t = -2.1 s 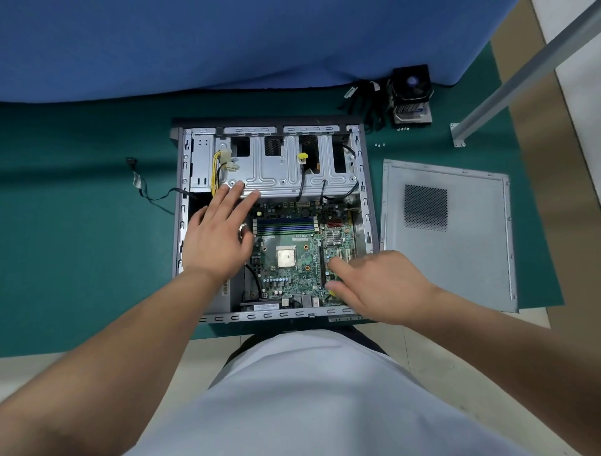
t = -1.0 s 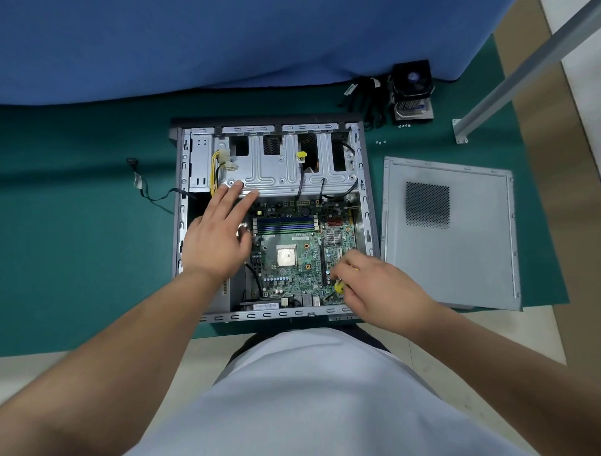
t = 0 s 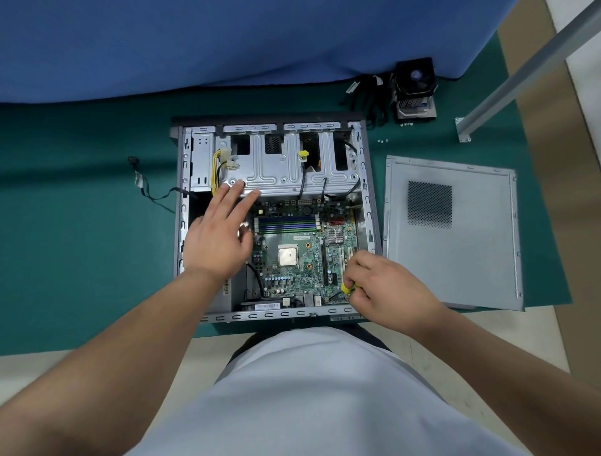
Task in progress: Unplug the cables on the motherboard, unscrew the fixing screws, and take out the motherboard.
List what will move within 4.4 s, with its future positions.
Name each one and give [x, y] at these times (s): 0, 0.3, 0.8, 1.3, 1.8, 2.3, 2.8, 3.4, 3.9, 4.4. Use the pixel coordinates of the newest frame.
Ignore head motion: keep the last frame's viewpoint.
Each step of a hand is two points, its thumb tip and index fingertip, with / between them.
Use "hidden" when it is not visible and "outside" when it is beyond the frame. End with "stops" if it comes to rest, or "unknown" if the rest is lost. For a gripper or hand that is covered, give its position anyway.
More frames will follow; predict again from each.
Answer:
green and yellow screwdriver: [347, 289] [346, 288] [342, 288] [336, 286] [342, 293] [342, 297] [347, 295] [363, 260] [376, 225] [407, 201]
small silver screw: hidden hidden hidden hidden hidden hidden hidden [324, 270] [318, 233] [337, 215]
left hand: [245, 228]/[252, 188] [245, 228]/[252, 189] [246, 228]/[253, 189] [245, 227]/[252, 188] [245, 227]/[252, 188] [245, 228]/[252, 190] [245, 228]/[251, 190] [253, 225]/[261, 202] [307, 241]/[316, 227] [328, 218]/[335, 212]
right hand: [359, 287]/[349, 286] [357, 287]/[348, 285] [349, 284]/[337, 273] [342, 285]/[338, 269] [335, 299]/[339, 288] [343, 307]/[332, 291] [359, 301]/[345, 290] [377, 266]/[373, 250] [401, 231]/[406, 214] [422, 188]/[424, 186]

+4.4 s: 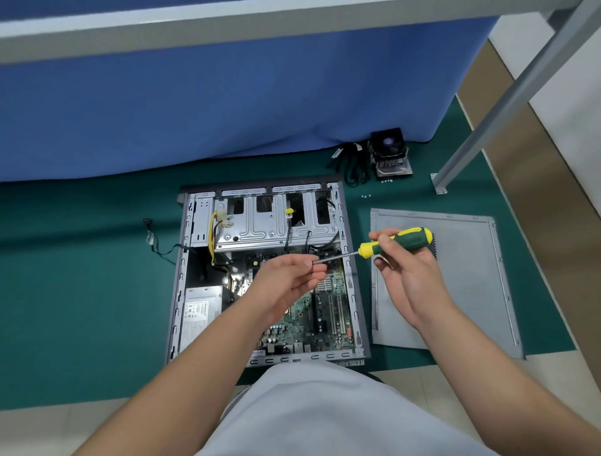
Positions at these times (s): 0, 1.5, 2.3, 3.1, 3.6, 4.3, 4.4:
green and yellow screwdriver: [370, 249] [402, 210] [375, 192] [369, 203] [324, 246] [338, 302] [340, 312]
small silver screw: [313, 263] [378, 203] hidden hidden hidden hidden hidden
left hand: [307, 267]/[314, 261] [316, 196]/[314, 169] [315, 198]/[306, 166] [354, 240]/[364, 228] [302, 275]/[314, 269] [240, 271]/[237, 238] [237, 270]/[235, 238]
right hand: [381, 238]/[383, 235] [383, 201]/[381, 199] [371, 197]/[372, 196] [373, 162]/[358, 165] [330, 212]/[338, 204] [335, 299]/[334, 276] [337, 309]/[337, 285]

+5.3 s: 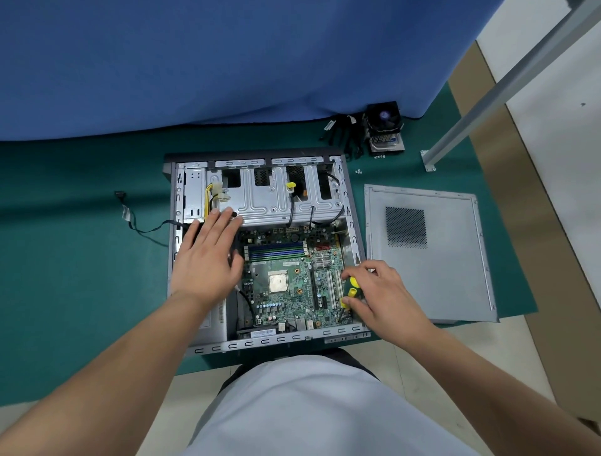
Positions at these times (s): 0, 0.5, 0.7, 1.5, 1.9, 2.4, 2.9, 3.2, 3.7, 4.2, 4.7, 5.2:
green and yellow screwdriver: [347, 300] [347, 302] [350, 309] [351, 316] [351, 312] [351, 315] [350, 317] [347, 315] [350, 318] [350, 313] [350, 319] [351, 319]
right hand: [345, 297]/[344, 275] [347, 302]/[347, 279] [354, 314]/[345, 300] [355, 323]/[354, 303] [349, 320]/[348, 304] [351, 321]/[346, 305] [355, 322]/[339, 304] [350, 319]/[341, 302] [359, 328]/[346, 311] [350, 317]/[345, 303] [362, 327]/[350, 317] [362, 326]/[352, 317]

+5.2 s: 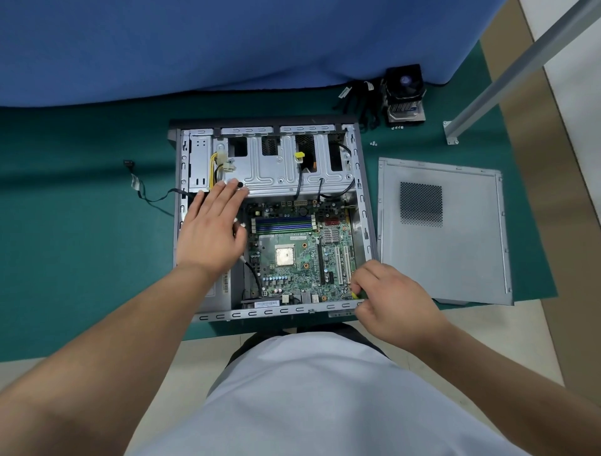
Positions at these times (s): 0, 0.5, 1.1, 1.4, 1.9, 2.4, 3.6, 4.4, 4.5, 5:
green and yellow screwdriver: [356, 294] [358, 265] [365, 236] [372, 216] [431, 179] [395, 176] [389, 134] [402, 151] [382, 163] [287, 212]
small silver screw: hidden [325, 273] [311, 241] [314, 231] [327, 217] [362, 172] hidden hidden hidden hidden
left hand: [239, 222]/[241, 187] [268, 229]/[272, 203] [301, 243]/[307, 242] [308, 237]/[310, 235] [318, 223]/[324, 215] [363, 181]/[355, 172] [319, 138]/[297, 107] [324, 136]/[317, 118] [344, 162]/[347, 148] [260, 235]/[276, 228]
right hand: [367, 302]/[357, 292] [369, 271]/[367, 259] [390, 236]/[391, 226] [398, 206]/[397, 198] [444, 136]/[437, 150] [364, 171]/[363, 172] [380, 141]/[382, 141] [403, 103]/[392, 108] [393, 111]/[378, 114] [299, 187]/[311, 171]

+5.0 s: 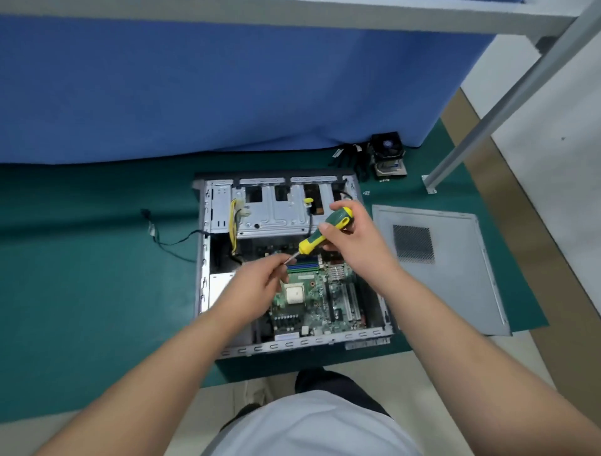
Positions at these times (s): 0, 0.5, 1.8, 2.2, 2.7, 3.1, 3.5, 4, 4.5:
green and yellow screwdriver: [308, 244] [284, 255] [271, 246] [271, 248] [263, 241] [261, 245] [263, 240] [262, 246] [263, 241]
left hand: [281, 268]/[295, 261] [236, 250]/[239, 222] [231, 254]/[233, 219] stops
right hand: [319, 222]/[328, 209] [290, 255]/[294, 239] [280, 251]/[280, 236] [279, 252]/[279, 238] [261, 238]/[274, 232] [268, 249]/[266, 234] [255, 241]/[271, 233] [265, 250]/[275, 235] [258, 238]/[275, 230]

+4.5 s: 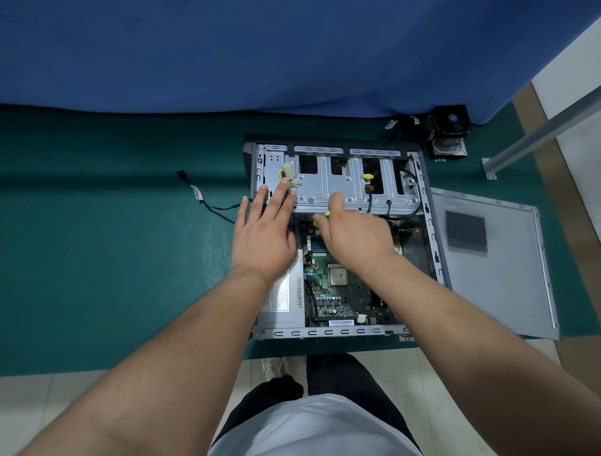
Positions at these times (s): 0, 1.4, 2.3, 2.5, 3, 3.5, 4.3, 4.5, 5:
green and yellow screwdriver: [322, 218] [319, 221] [322, 223] [322, 223] [319, 223] [323, 224] [327, 227] [325, 230] [332, 230]
right hand: [318, 214]/[335, 207] [327, 225]/[332, 209] [322, 219]/[335, 206] [324, 221]/[334, 207] [322, 223]/[329, 212] [329, 226]/[331, 219] [344, 240]/[332, 230] [339, 239]/[331, 228] [346, 239]/[341, 227]

